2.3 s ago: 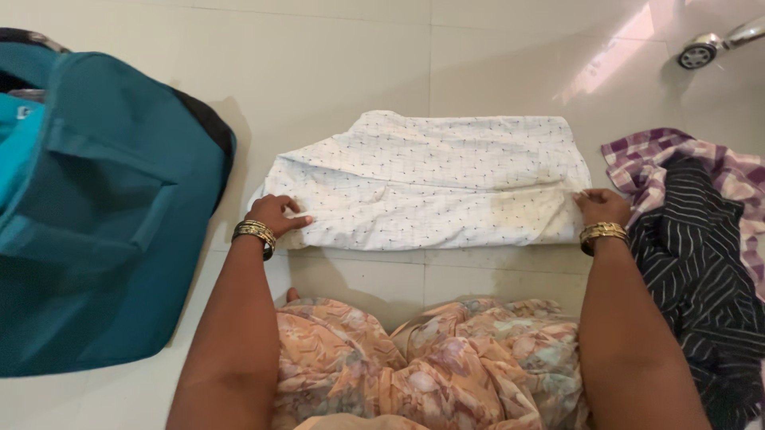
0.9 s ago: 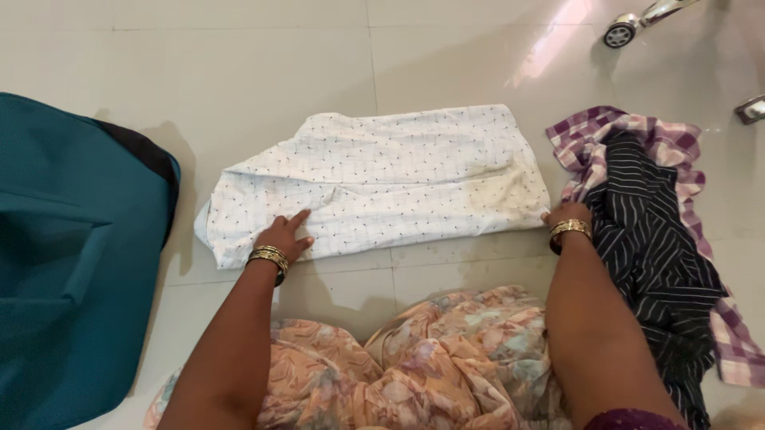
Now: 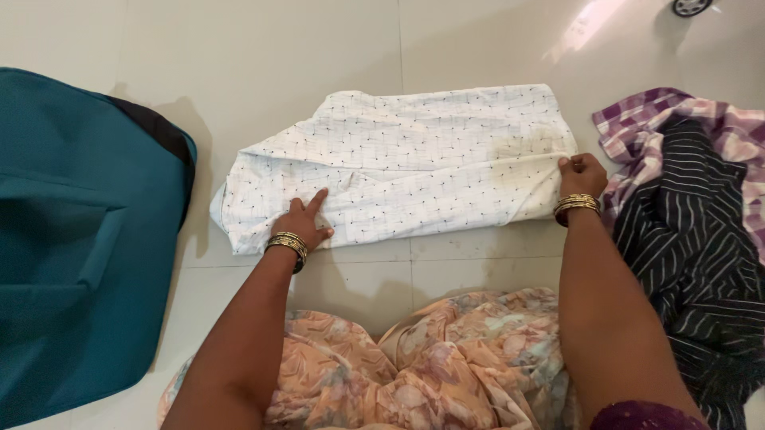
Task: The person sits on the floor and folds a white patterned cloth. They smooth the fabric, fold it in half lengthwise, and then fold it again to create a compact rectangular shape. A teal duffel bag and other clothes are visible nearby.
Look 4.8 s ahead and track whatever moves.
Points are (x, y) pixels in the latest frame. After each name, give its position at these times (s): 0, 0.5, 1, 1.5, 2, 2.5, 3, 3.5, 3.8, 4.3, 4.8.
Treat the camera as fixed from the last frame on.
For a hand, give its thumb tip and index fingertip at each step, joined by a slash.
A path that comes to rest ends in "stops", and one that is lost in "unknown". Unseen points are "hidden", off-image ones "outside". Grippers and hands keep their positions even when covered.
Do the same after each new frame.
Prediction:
white patterned shirt: (400, 167) (417, 172) (418, 171) (412, 169) (407, 166) (408, 162) (413, 163) (415, 162) (413, 180) (407, 207) (418, 202)
left hand: (331, 233)/(323, 189) (320, 207)/(307, 207) (331, 206)/(318, 196) (327, 195)/(321, 203) (327, 185)/(319, 182) (392, 219)/(388, 184) (391, 219)/(386, 185) (392, 219)/(386, 185) (391, 238)/(387, 202) (275, 217)/(268, 199) (292, 158)/(287, 138)
right hand: (561, 162)/(570, 165) (557, 172)/(563, 172) (558, 172)/(562, 174) (562, 170)/(566, 171) (560, 167)/(564, 172) (559, 157)/(565, 160) (507, 122)/(518, 114) (468, 178)/(486, 142) (485, 197)/(497, 162) (564, 211)/(590, 186) (553, 131)/(548, 110)

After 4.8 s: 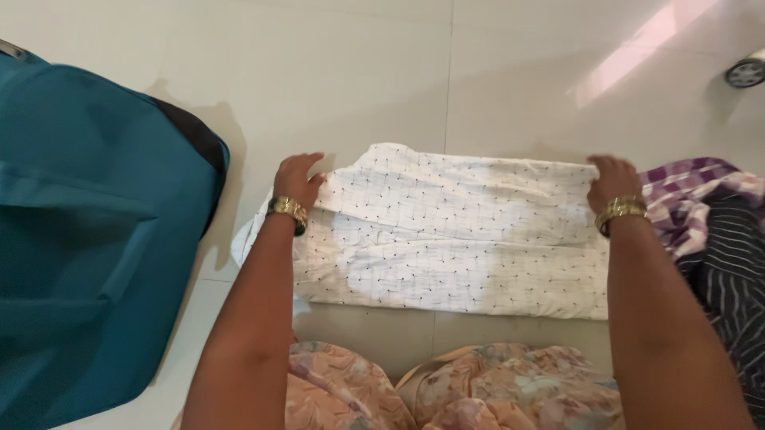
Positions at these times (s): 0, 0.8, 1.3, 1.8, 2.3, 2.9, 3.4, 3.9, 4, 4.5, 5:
white patterned shirt: (445, 235) (426, 257) (429, 245) (423, 250) (422, 249) (432, 246) (443, 245) (442, 245) (446, 246) (446, 272) (446, 263)
left hand: (323, 175)/(321, 154) (327, 246)/(330, 250) (412, 242)/(409, 213) (412, 234)/(401, 208) (420, 238)/(402, 204) (420, 233)/(404, 199) (426, 230)/(408, 194) (390, 226)/(365, 189) (348, 225)/(330, 189) (256, 252)/(238, 241) (287, 271)/(278, 260)
right hand: (592, 181)/(590, 159) (614, 269)/(604, 268) (615, 216)/(623, 220) (607, 234)/(611, 238) (590, 239)/(603, 238) (431, 245)/(435, 210) (548, 213)/(593, 196) (428, 240)/(447, 202) (429, 241)/(447, 203) (432, 263)/(450, 223) (451, 312)/(448, 264)

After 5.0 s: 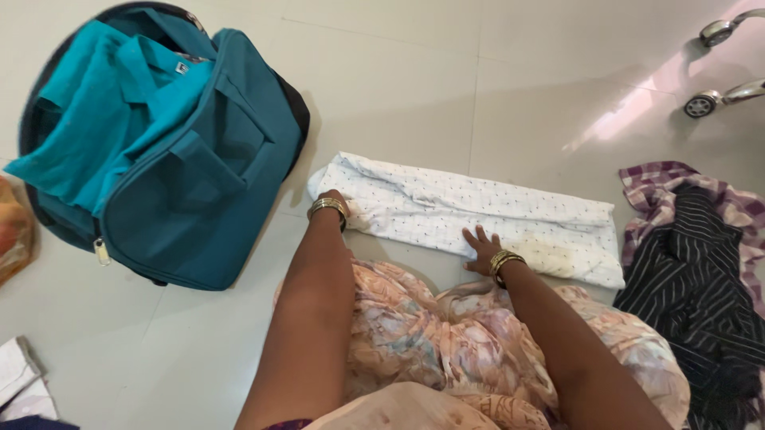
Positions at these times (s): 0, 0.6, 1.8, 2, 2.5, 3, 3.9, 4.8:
white patterned shirt: (466, 217) (453, 212) (451, 210) (449, 211) (453, 213) (460, 207) (453, 216) (454, 205)
left hand: (345, 210)/(337, 205) (336, 203)/(324, 202) (319, 215)/(296, 210) (316, 214)/(293, 209) (336, 184)/(322, 176) (428, 197)/(431, 175) (451, 198)/(441, 177) (444, 195)/(431, 166)
right hand: (463, 267)/(463, 231) (551, 267)/(551, 246) (599, 261)/(602, 271) (599, 266)/(601, 278) (607, 242)/(610, 246) (591, 212)/(594, 211) (590, 238)/(582, 228) (507, 198)/(525, 182)

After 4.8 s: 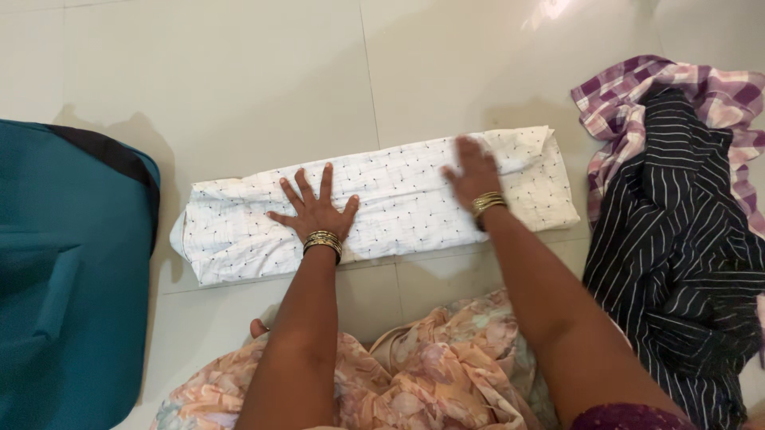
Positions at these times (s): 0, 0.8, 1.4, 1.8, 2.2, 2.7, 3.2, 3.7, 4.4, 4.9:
left hand: (357, 200)/(328, 166) (360, 200)/(330, 168) (194, 218)/(174, 213) (202, 236)/(189, 237) (218, 265)/(212, 261) (214, 258)/(211, 264) (210, 264)/(206, 268) (212, 266)/(198, 264) (217, 270)/(200, 267) (275, 264)/(252, 246)
right hand: (442, 169)/(460, 137) (376, 205)/(391, 164) stops

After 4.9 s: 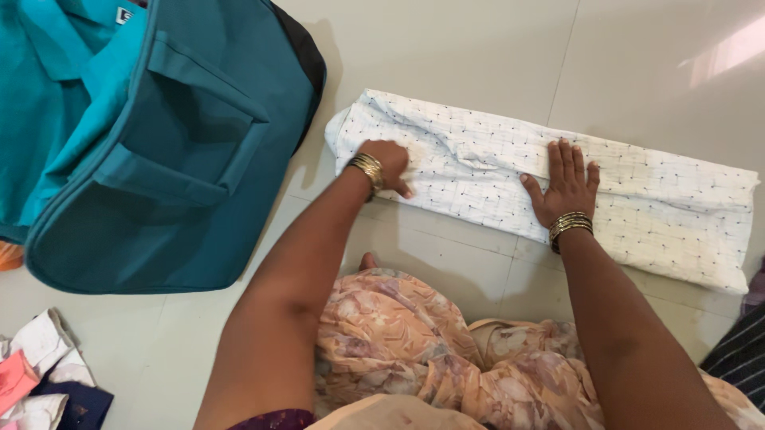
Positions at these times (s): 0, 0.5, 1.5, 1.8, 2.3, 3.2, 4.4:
white patterned shirt: (538, 185) (538, 185) (538, 183) (538, 184) (538, 185) (531, 181) (524, 176)
left hand: (406, 200)/(390, 176) (381, 202)/(369, 179) (354, 189)/(336, 175) (352, 187)/(336, 173) (351, 189)/(337, 172) (494, 192)/(494, 149) (484, 197)/(484, 156)
right hand: (524, 175)/(555, 142) (525, 175)/(554, 142) (525, 174)/(555, 141) (524, 175)/(555, 141) (523, 175)/(553, 142) (523, 175)/(553, 142) (510, 187)/(538, 153)

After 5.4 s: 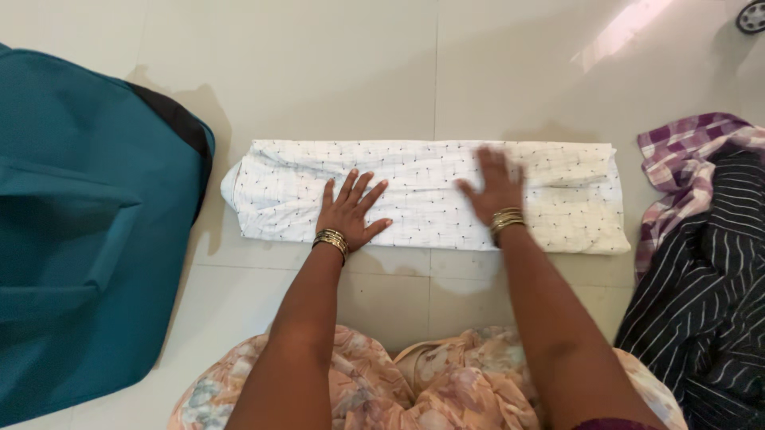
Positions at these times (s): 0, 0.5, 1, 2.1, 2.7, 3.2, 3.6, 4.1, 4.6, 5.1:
white patterned shirt: (428, 195) (420, 220) (421, 237) (431, 217) (427, 203) (423, 203) (421, 201) (420, 186) (417, 190) (411, 203)
left hand: (390, 221)/(384, 182) (383, 246)/(378, 207) (319, 199)/(290, 197) (405, 221)/(394, 185) (405, 210)/(390, 172) (402, 209)/(385, 173) (404, 207)/(379, 179) (395, 205)/(378, 174) (376, 233)/(378, 226) (366, 298)/(370, 282)
right hand: (457, 182)/(479, 149) (525, 232)/(545, 186) (573, 221)/(606, 223) (520, 235)/(540, 190) (551, 154)/(553, 132) (563, 141)/(552, 146) (582, 194)/(579, 186) (468, 178)/(474, 148) (480, 224)/(465, 203) (515, 271)/(507, 241)

